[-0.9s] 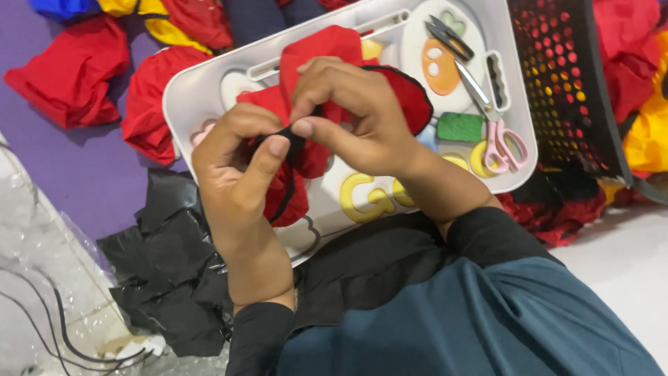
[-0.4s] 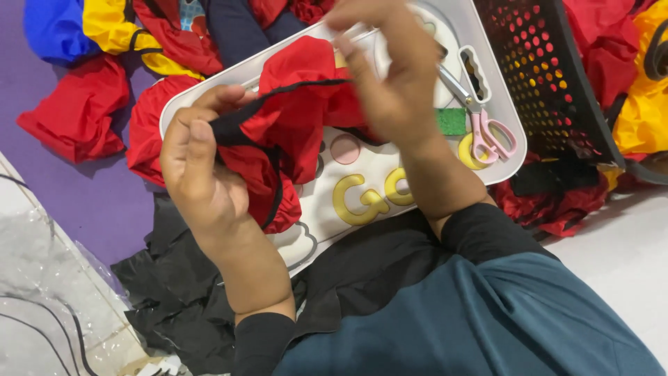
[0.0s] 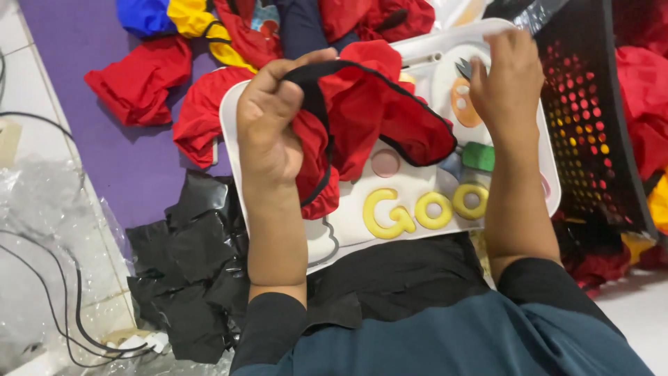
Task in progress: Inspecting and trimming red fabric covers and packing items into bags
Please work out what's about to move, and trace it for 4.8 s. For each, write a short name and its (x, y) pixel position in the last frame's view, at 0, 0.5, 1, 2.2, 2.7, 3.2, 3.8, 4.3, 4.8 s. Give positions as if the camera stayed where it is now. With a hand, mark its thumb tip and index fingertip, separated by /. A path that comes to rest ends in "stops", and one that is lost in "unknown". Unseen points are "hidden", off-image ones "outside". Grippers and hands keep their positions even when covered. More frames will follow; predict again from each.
red fabric cover with black trim: (355, 117) (355, 120) (376, 123) (370, 133) (370, 132) (372, 134) (371, 129) (377, 133) (399, 117)
small black thread snips: (467, 71) (488, 59) (444, 105) (404, 106) (408, 109) (413, 102) (422, 100) (411, 107) (495, 53)
left hand: (294, 91)/(301, 70) (318, 98)/(314, 76) (352, 92)/(350, 83) (374, 105)/(374, 95) (367, 102)/(369, 92) (372, 108)/(374, 95) (372, 100)/(374, 91) (375, 102)/(384, 92) (370, 110)/(372, 95)
right hand: (478, 62)/(486, 41) (487, 69)/(494, 52) (434, 115)/(433, 82) (395, 117)/(398, 85) (397, 120)/(399, 87) (406, 112)/(405, 85) (409, 112)/(416, 72) (399, 118)/(406, 86) (485, 64)/(499, 47)

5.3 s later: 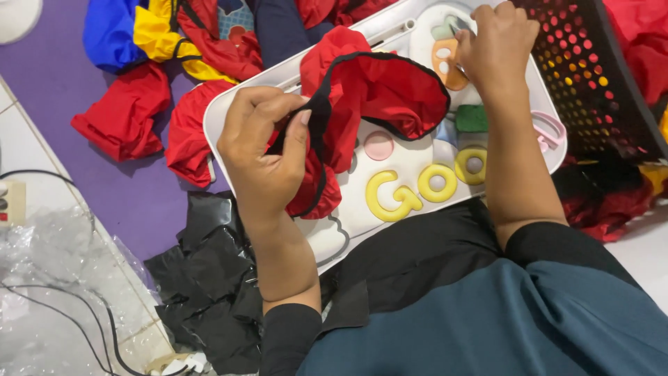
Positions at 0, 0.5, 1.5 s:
red fabric cover with black trim: (344, 110) (311, 138) (303, 117)
small black thread snips: (462, 31) (452, 55) (452, 55)
left hand: (307, 117)/(301, 103) (287, 121)/(283, 120) (250, 134)/(252, 151)
right hand: (462, 32)/(475, 19) (303, 87)/(311, 95) (340, 78)/(352, 102)

